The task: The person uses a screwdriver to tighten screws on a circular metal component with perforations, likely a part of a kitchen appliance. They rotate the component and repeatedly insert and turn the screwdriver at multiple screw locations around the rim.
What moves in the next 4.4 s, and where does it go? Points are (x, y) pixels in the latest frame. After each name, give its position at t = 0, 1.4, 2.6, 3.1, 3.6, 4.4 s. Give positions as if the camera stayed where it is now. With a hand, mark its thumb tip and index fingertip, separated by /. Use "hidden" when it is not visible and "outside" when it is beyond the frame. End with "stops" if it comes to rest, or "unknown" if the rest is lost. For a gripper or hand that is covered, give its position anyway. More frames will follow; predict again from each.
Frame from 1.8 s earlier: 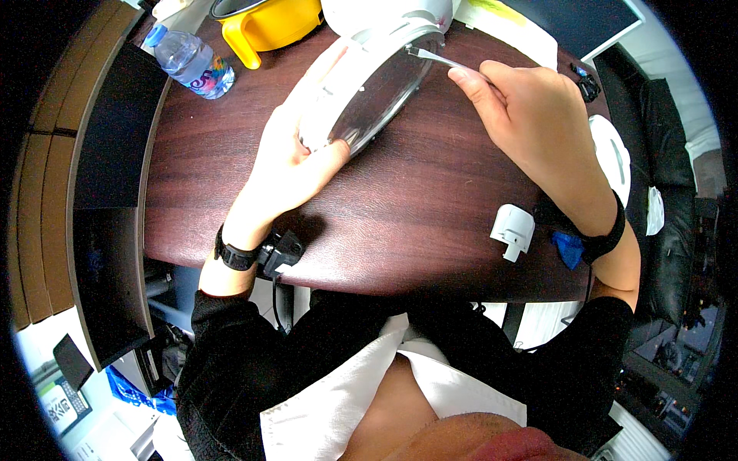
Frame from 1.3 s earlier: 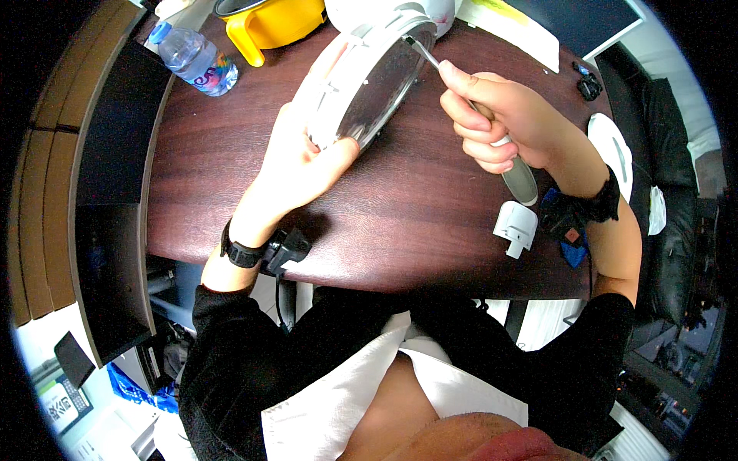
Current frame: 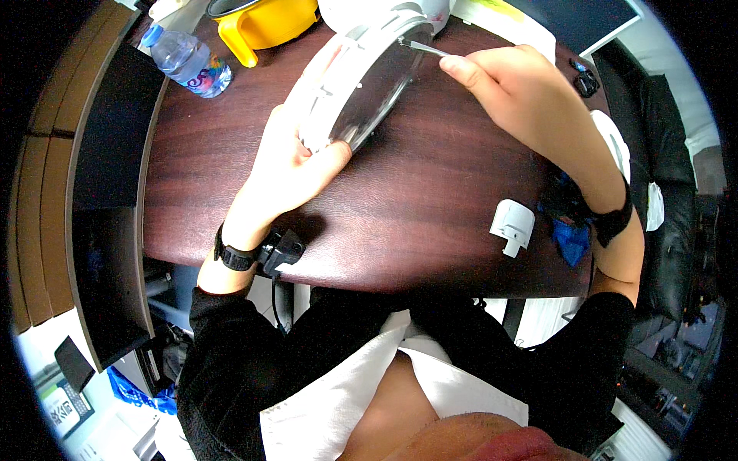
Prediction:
screwdriver with grey handle: (490, 76) (485, 77) (472, 116) (490, 78) (490, 79) (473, 88)
right hand: (435, 75)/(473, 86) (440, 71)/(484, 94) (431, 62)/(484, 116) (440, 68)/(481, 89) (441, 72)/(484, 94) (431, 68)/(472, 108)

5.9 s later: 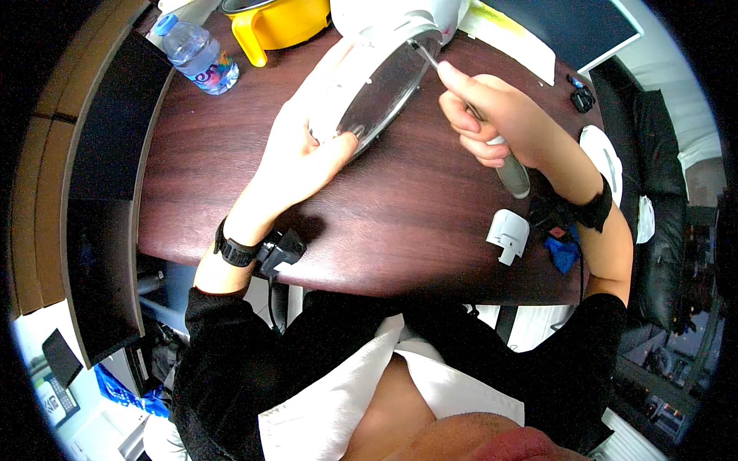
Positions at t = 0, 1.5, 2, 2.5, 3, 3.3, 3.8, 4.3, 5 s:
round white lid with perforated metal plate: (374, 84) (378, 89) (361, 80) (383, 94) (404, 101) (422, 90) (444, 94) (453, 89) (422, 91)
screwdriver with grey handle: (474, 113) (491, 125) (510, 116) (500, 89) (509, 85) (518, 77) (544, 76) (555, 87) (539, 97)
left hand: (348, 135)/(350, 44) (343, 149)/(339, 58) (331, 119)/(317, 34) (314, 124)/(314, 62) (332, 112)/(332, 75) (346, 101)/(356, 91) (359, 98)/(363, 94) (377, 112)/(367, 74) (373, 119)/(361, 85)
right hand: (442, 66)/(480, 125) (449, 74)/(507, 131) (484, 83)/(510, 133) (469, 66)/(463, 80) (483, 60)/(468, 69) (493, 49)/(480, 57) (514, 56)/(510, 49) (511, 68)/(519, 48) (500, 81)/(507, 57)

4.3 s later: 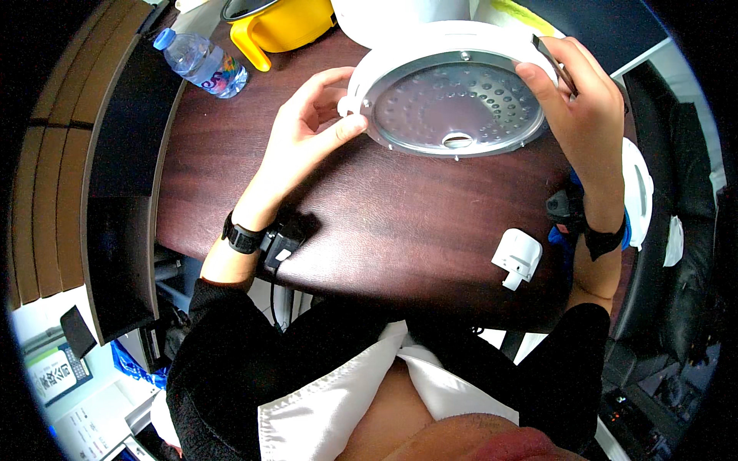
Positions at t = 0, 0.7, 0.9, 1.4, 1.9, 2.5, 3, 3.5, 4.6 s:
round white lid with perforated metal plate: (452, 95) (416, 99) (370, 69) (359, 59) (358, 59) (362, 58) (384, 63) (408, 67) (403, 68)
screwdriver with grey handle: (574, 92) (549, 105) (517, 68) (480, 126) (477, 133) (531, 59) (507, 79) (506, 87) (499, 94)
left hand: (368, 122)/(361, 79) (359, 132)/(350, 93) (321, 87)/(311, 64) (313, 82)/(302, 64) (312, 85)/(301, 64) (322, 60)/(302, 26) (380, 42)/(355, 12) (411, 47)/(387, 13) (412, 56)/(386, 18)
right hand: (521, 69)/(531, 45) (501, 85)/(511, 56) (508, 60)/(503, 57) (468, 119)/(470, 114) (483, 143)/(483, 135) (521, 50)/(496, 45) (495, 77)/(499, 74) (504, 86)/(509, 94) (494, 96)/(501, 116)

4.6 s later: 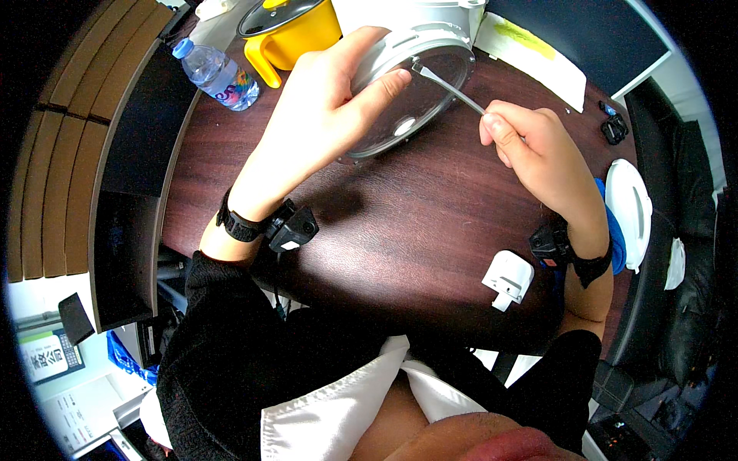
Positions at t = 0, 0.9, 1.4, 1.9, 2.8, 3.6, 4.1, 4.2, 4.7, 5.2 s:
round white lid with perforated metal plate: (400, 93) (399, 90) (408, 94) (407, 94) (411, 92) (418, 91) (416, 91) (416, 91) (406, 98) (421, 122)
screwdriver with grey handle: (491, 119) (495, 120) (503, 128) (505, 124) (496, 158) (510, 130) (510, 127) (511, 127) (500, 139) (504, 160)
left hand: (408, 82)/(386, 44) (414, 100)/(396, 61) (423, 113)/(409, 68) (425, 114)/(409, 69) (423, 109)/(407, 65) (426, 104)/(409, 66) (426, 104)/(408, 64) (426, 104)/(409, 64) (422, 113)/(409, 69) (429, 111)/(409, 66)
right hand: (485, 120)/(493, 140) (479, 117)/(494, 124) (479, 123)/(496, 133) (480, 120)/(499, 125) (470, 117)/(477, 162) (476, 117)/(493, 126) (478, 116)/(494, 124) (478, 116)/(495, 125) (472, 125)/(484, 132) (476, 123)/(478, 160)

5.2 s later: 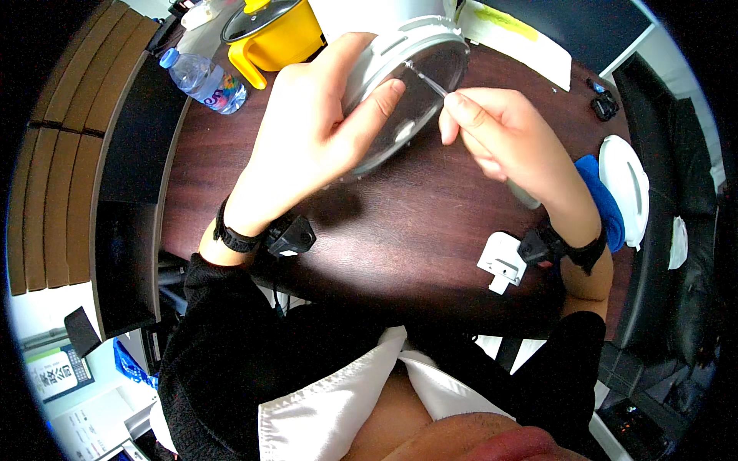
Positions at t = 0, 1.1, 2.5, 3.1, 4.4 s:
screwdriver with grey handle: (479, 130) (500, 107) (516, 108) (493, 144) (505, 126)
left hand: (397, 90)/(376, 51) (408, 96)/(389, 61) (407, 95)/(390, 57) (413, 102)/(389, 72) (422, 107)/(395, 79)
right hand: (445, 96)/(454, 134) (469, 94)/(494, 105) (468, 99)/(505, 111) (466, 100)/(488, 155) (469, 109)/(500, 149)

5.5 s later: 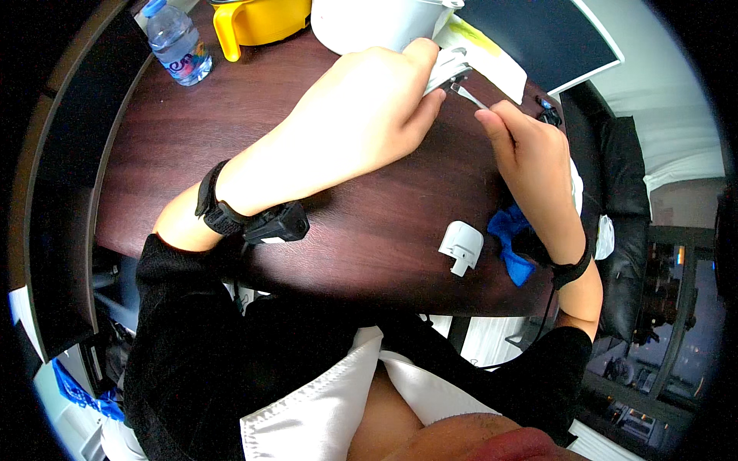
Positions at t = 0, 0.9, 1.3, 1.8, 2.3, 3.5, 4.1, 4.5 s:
screwdriver with grey handle: (509, 129) (499, 141) (510, 131) (510, 129) (490, 153) (503, 124) stops
right hand: (478, 114)/(502, 130) (476, 122)/(492, 149) (481, 115)/(505, 137) (481, 115)/(507, 137) (476, 108)/(495, 163) (473, 106)/(496, 130) (470, 108)/(491, 133) (469, 109)/(487, 133)

